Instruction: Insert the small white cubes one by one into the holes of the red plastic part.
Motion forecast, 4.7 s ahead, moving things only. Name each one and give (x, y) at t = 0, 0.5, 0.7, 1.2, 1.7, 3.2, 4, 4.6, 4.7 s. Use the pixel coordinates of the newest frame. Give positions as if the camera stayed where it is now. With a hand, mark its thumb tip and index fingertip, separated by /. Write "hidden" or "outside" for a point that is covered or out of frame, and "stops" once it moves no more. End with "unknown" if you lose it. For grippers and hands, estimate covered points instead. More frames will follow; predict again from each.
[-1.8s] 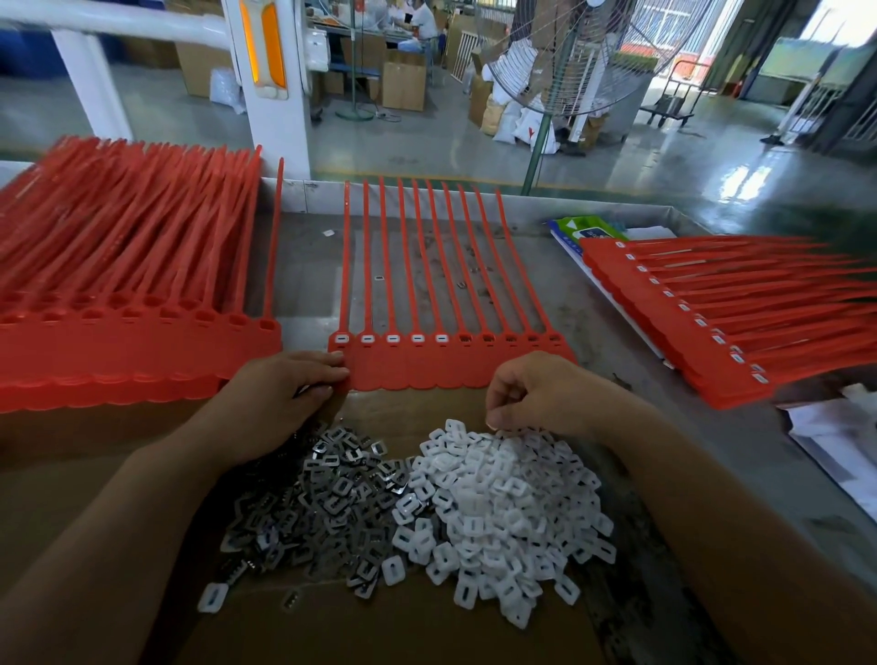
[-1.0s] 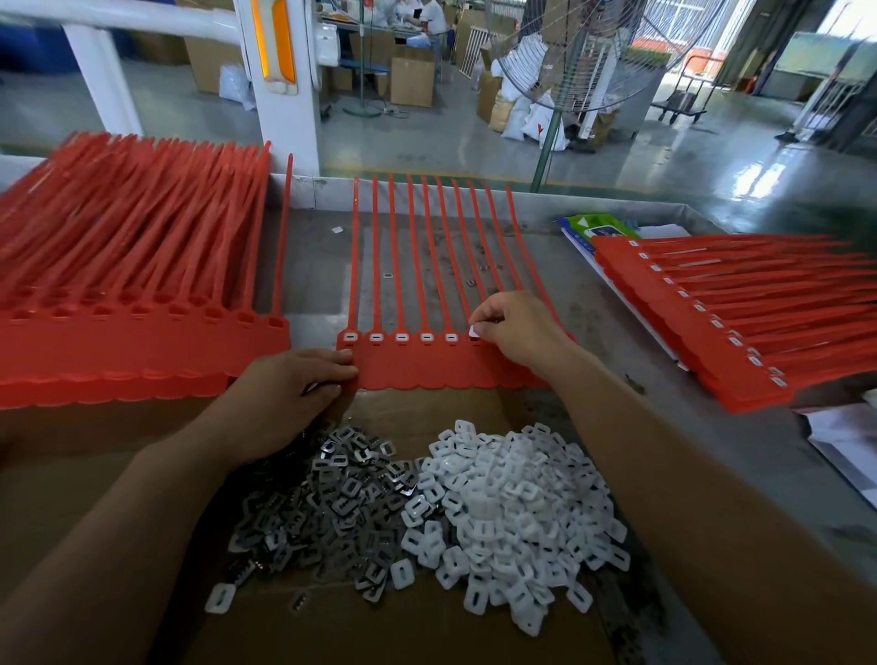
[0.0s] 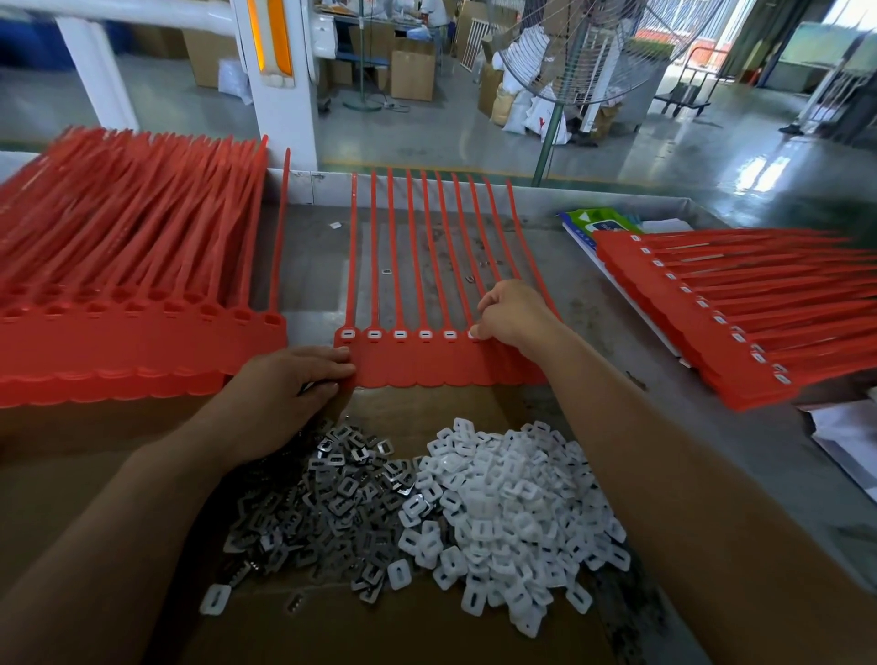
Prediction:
right hand: (463, 328)/(472, 318) (467, 325)/(477, 322) (477, 319)/(473, 318) (454, 427)/(440, 413) (458, 421)/(463, 419) (489, 331)/(488, 328) (497, 333)/(494, 318) (496, 324)/(501, 318) (504, 320)/(504, 314)

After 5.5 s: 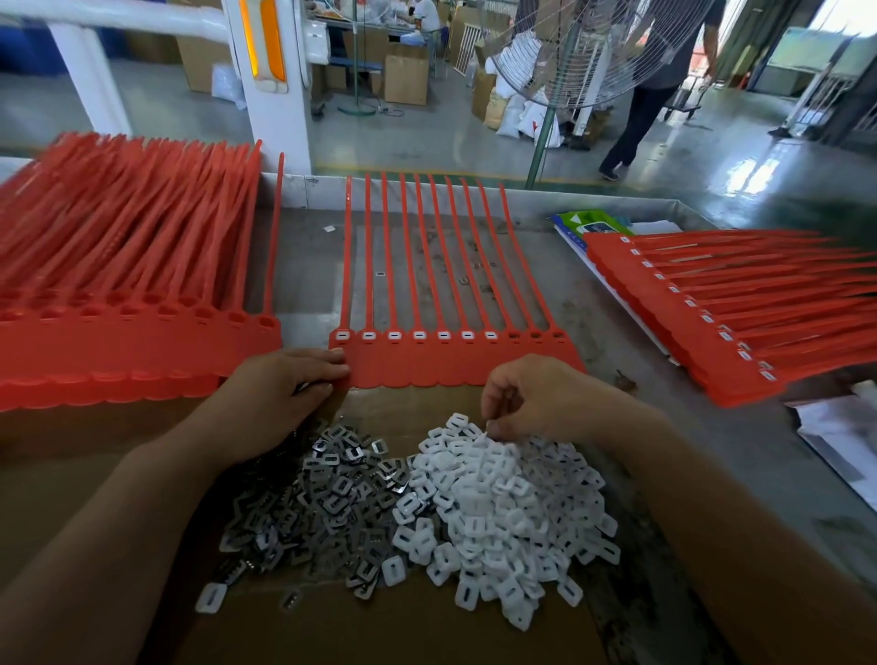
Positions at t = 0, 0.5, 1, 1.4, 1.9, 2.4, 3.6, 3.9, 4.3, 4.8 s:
small white plastic insert: hidden (504, 371) (517, 324) (513, 332) stops
small white plastic insert: hidden hidden hidden hidden hidden hidden (456, 417) (462, 418) (508, 360) (538, 326)
right hand: (478, 431)/(481, 421) (493, 377)/(494, 368) (514, 318)/(511, 313) (508, 327)/(503, 326) (505, 332)/(514, 316) (505, 331)/(514, 318) (448, 417)/(449, 409) (451, 422)/(460, 413) (499, 361)/(503, 357) (533, 323)/(531, 324)

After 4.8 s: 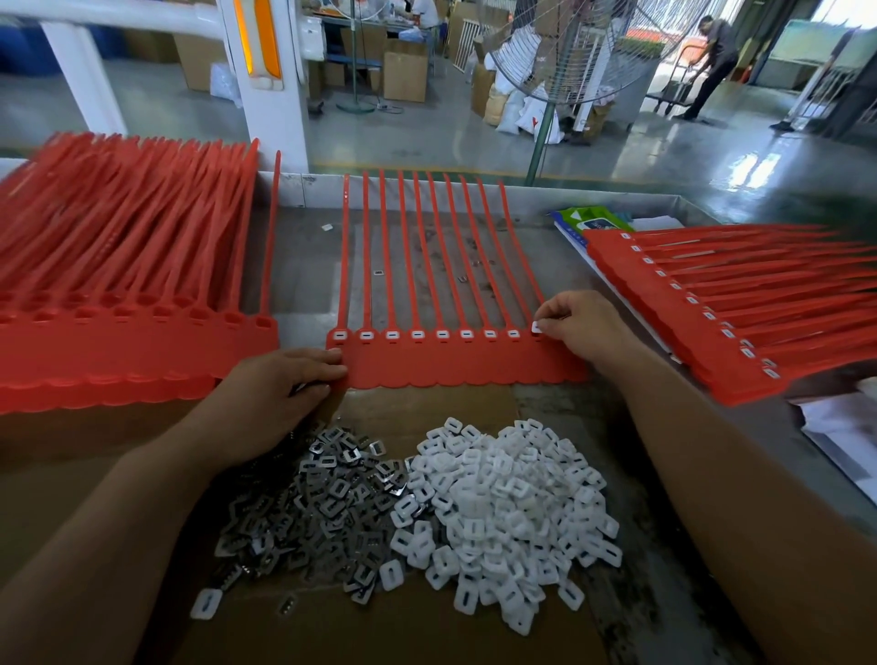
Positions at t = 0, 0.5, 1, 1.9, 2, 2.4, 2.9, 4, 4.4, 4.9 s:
small white plastic insert: hidden hidden hidden hidden hidden (452, 428) hidden (559, 332) stops
right hand: (533, 323)/(530, 324) (530, 329)/(530, 328) (526, 335)/(531, 318) (491, 352)/(490, 350) (469, 383)/(464, 378) (446, 430)/(435, 420) (453, 400)/(455, 402) (556, 328)/(550, 327) (556, 331)/(551, 327) (554, 333)/(556, 319)

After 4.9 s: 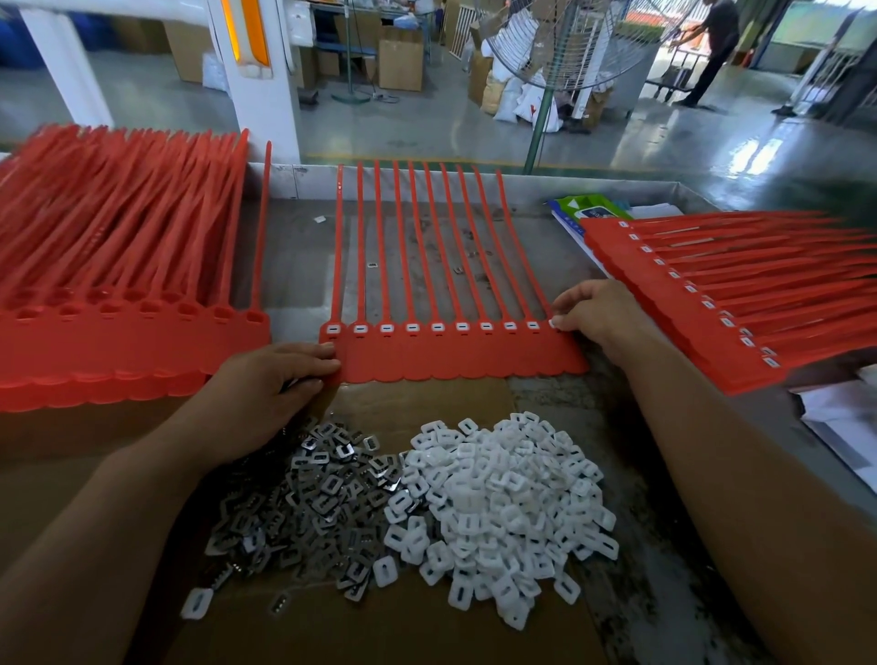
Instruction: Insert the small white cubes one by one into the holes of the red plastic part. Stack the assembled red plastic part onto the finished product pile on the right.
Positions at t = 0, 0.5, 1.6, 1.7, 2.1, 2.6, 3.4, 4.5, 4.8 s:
red plastic seal strip: (444, 340) (444, 340) (445, 343) (442, 333) (440, 300) (441, 297) (454, 292) stops
red plastic seal strip: (126, 333) (126, 333) (126, 333) (126, 333) (126, 333) (126, 333) (111, 336) (278, 358) (396, 290)
small white plastic insert: (462, 326) (462, 326) (462, 329) (459, 318) (458, 289) (462, 285) stops
small white plastic insert: (485, 325) (485, 325) (486, 329) (483, 317) (480, 289) stops
small white plastic insert: (510, 325) (510, 325) (511, 326) (508, 314) (501, 289) (504, 284) stops
small white plastic insert: (532, 325) (532, 325) (537, 321) (534, 311) (523, 286) stops
small white plastic insert: (552, 324) (553, 324) (562, 315) (559, 306) (545, 281) stops
left hand: (320, 369)/(344, 346) (319, 371)/(343, 347) (320, 370)/(343, 345) (318, 370)/(341, 330) (318, 373)/(344, 343) (313, 366)/(337, 343) (240, 328)/(255, 297) (332, 338)/(315, 311) (292, 366)/(292, 272)
right hand: (548, 324)/(550, 310) (549, 326)/(551, 313) (554, 342)/(548, 310) (551, 337)/(543, 311) (544, 298)/(545, 287) (538, 291)/(553, 282) (508, 326)/(508, 314) (363, 325)/(344, 296) (472, 290)/(464, 261)

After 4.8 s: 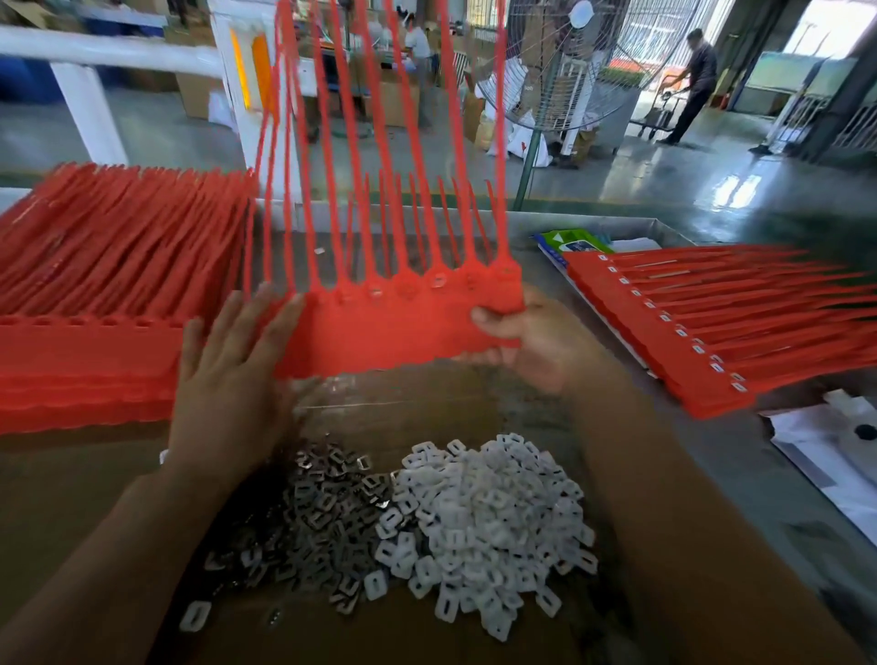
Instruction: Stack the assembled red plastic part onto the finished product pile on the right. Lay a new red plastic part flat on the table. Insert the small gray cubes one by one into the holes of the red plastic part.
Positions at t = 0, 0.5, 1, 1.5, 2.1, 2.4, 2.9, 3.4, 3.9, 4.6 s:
red plastic seal strip: (391, 318) (425, 347) (427, 359) (432, 362) (438, 365) stops
small gray metal clip: hidden hidden hidden hidden hidden hidden (359, 457) (365, 452) (374, 392) (356, 344)
left hand: (290, 391)/(293, 301) (304, 385)/(316, 341) (305, 380)/(320, 342) (306, 382)/(327, 346) (317, 395)/(355, 373) (313, 395)/(351, 376) stops
right hand: (462, 319)/(455, 292) (501, 351)/(494, 325) (525, 342)/(527, 338) (539, 351)/(545, 342) (550, 355)/(553, 337) (449, 365)/(439, 358) (353, 459)/(346, 445) (362, 451)/(359, 438) (376, 394)/(371, 396) (354, 339)/(352, 340)

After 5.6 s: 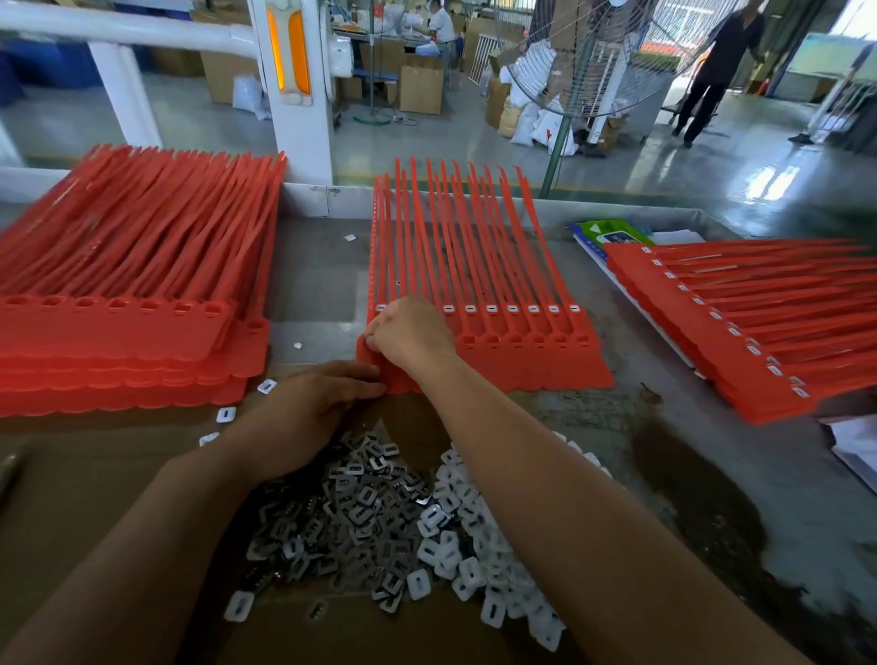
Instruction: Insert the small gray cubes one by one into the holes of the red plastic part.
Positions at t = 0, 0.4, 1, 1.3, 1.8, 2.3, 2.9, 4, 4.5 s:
small gray metal clip: hidden hidden hidden hidden (385, 443) (409, 367) (396, 338) (395, 344) (394, 346)
right hand: (375, 327)/(374, 326) (372, 330)/(382, 321) (387, 359)/(382, 357) (389, 446)/(373, 431) (388, 430)/(371, 433) (412, 363)/(400, 363) (404, 329)/(390, 337) (404, 336)/(398, 339) (393, 388)/(383, 385)

